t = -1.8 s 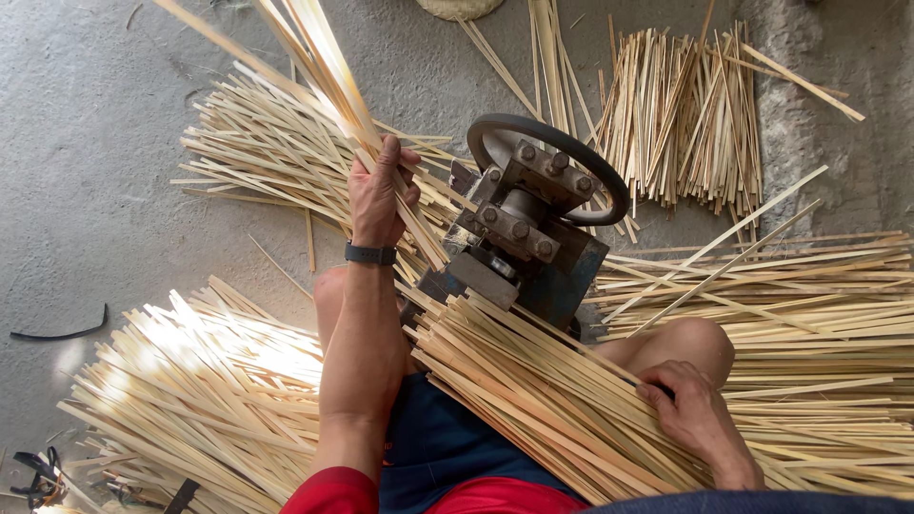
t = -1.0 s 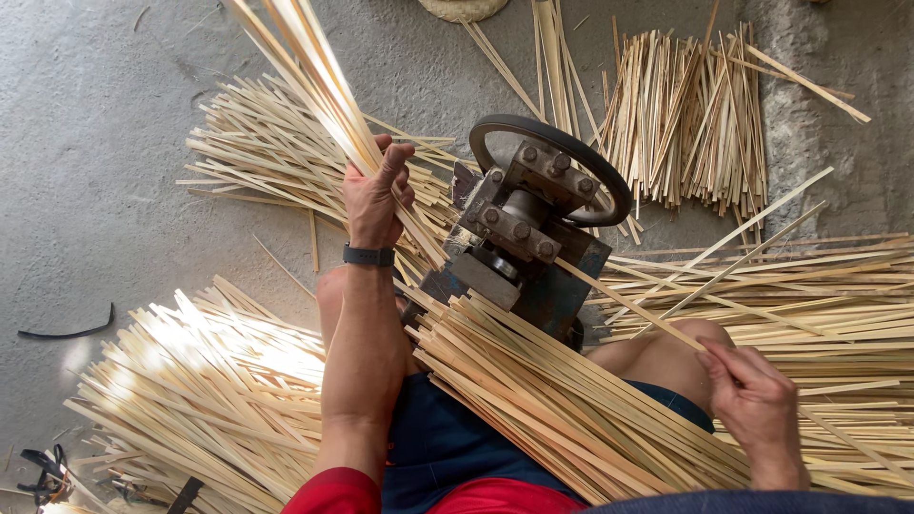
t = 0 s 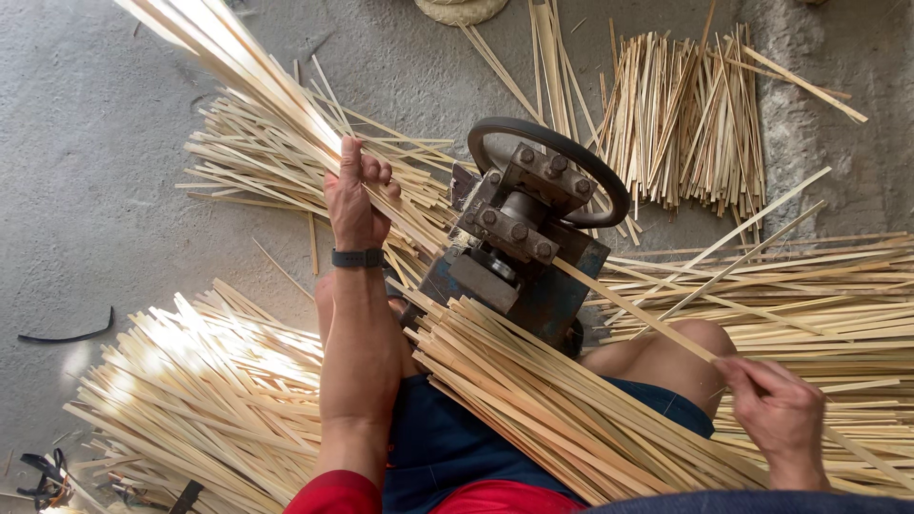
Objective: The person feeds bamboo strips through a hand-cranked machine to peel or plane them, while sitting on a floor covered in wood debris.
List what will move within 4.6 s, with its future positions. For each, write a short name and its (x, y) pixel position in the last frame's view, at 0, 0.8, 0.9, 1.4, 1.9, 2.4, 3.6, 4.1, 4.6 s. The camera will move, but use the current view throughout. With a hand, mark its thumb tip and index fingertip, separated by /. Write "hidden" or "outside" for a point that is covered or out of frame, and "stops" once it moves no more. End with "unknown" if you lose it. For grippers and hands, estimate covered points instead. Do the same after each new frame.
fanned bundle of bamboo strips: (297, 111) (341, 107) (342, 107) (322, 114) (343, 111) (294, 115) (291, 114) (348, 115) (338, 113)
thin bamboo strip: (735, 371) (323, 98) (302, 92) hidden hidden hidden hidden hidden hidden
thin bamboo strip: hidden (669, 404) (680, 397) (713, 357) (384, 151) hidden hidden hidden hidden
thin bamboo strip: hidden hidden hidden hidden (668, 391) (736, 365) hidden hidden hidden
thin bamboo strip: hidden hidden hidden hidden hidden hidden (738, 370) (566, 264) (291, 99)
left hand: (346, 144)/(361, 148) (394, 146)/(399, 151) (386, 146)/(395, 150) (363, 147)/(372, 154) (392, 148)/(394, 140) (352, 143)/(360, 147) (348, 142)/(361, 153) (403, 157)/(393, 141) (380, 149)/(384, 139)
right hand: (721, 364)/(724, 362) (640, 396)/(639, 393) (667, 394)/(664, 390) (666, 340)/(669, 327) (647, 389)/(646, 384) (727, 366)/(733, 357) (729, 372)/(729, 366) (636, 360)/(636, 347) (690, 386)/(683, 380)

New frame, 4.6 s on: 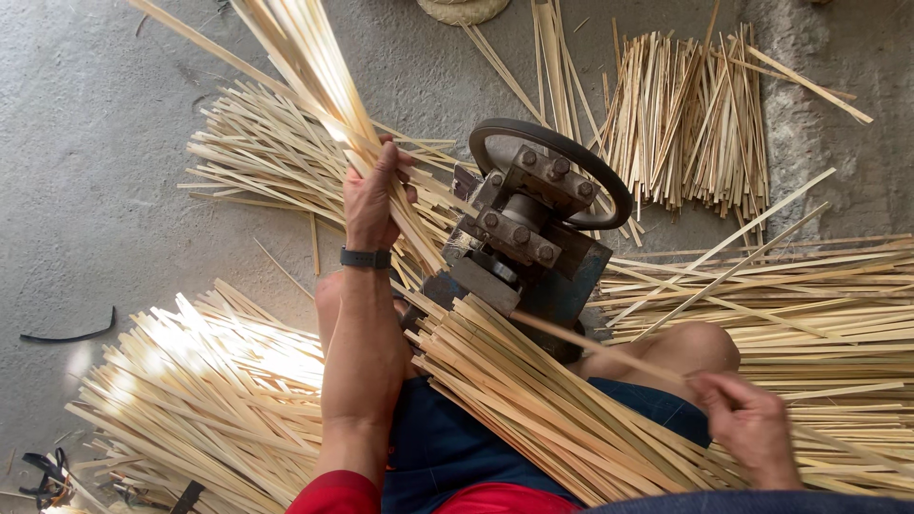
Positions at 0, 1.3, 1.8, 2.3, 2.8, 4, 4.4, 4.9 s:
fanned bundle of bamboo strips: (346, 114) (335, 111) (318, 118) (349, 116) (349, 118) (345, 118) (303, 118) (340, 122)
thin bamboo strip: (700, 387) (313, 111) hidden hidden hidden hidden hidden hidden
thin bamboo strip: hidden (632, 401) (715, 389) (703, 354) (363, 139) hidden hidden hidden
thin bamboo strip: hidden hidden hidden hidden hidden (667, 399) (730, 380) (728, 366)
left hand: (387, 150)/(390, 140) (382, 149)/(384, 137) (375, 155)/(368, 134) (412, 167)/(396, 145) (403, 159)/(396, 145) (395, 154)/(389, 141) (356, 147)/(366, 144) (388, 156)/(378, 142)
right hand: (694, 390)/(686, 384) (616, 412)/(618, 396) (726, 391)/(726, 391) (684, 354)/(689, 349) (640, 395)/(639, 390) (648, 399)/(646, 393) (726, 374)/(727, 379) (714, 347)/(726, 373)

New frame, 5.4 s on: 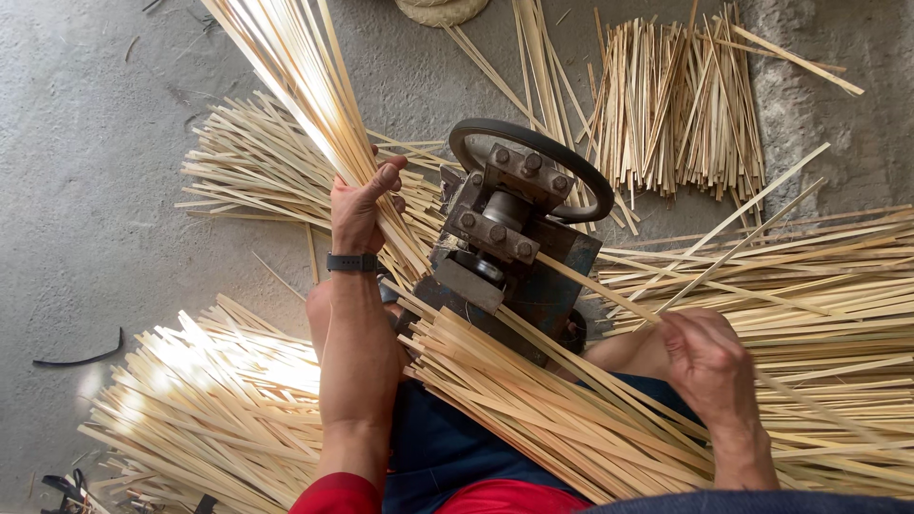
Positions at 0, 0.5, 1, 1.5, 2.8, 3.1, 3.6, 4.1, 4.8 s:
fanned bundle of bamboo strips: (334, 131) (340, 132) (282, 129) (333, 128) (336, 132) (334, 127) (295, 133) (317, 139) (347, 141)
thin bamboo strip: (707, 344) (359, 152) hidden hidden hidden hidden hidden hidden hidden
thin bamboo strip: hidden hidden (735, 363) (553, 263) hidden hidden hidden hidden hidden
thin bamboo strip: hidden hidden hidden hidden (508, 240) (286, 108) hidden hidden hidden
thin bamboo strip: hidden hidden hidden hidden (586, 312) (605, 311) (595, 353) (734, 350) (477, 209)
left hand: (388, 166)/(372, 147) (391, 166)/(381, 147) (338, 157)/(344, 146) (388, 168)/(370, 149) (385, 165)/(376, 149) (380, 160)/(372, 146) (341, 152)/(341, 139) (363, 164)/(348, 139) (394, 165)/(392, 148)
right hand: (661, 326)/(670, 328) (627, 384)/(629, 379) (720, 360)/(726, 358) (633, 357)/(641, 340) (649, 339)/(665, 322) (642, 333)/(659, 305) (682, 390)/(681, 385) (820, 391)/(822, 396) (686, 352)/(701, 334)

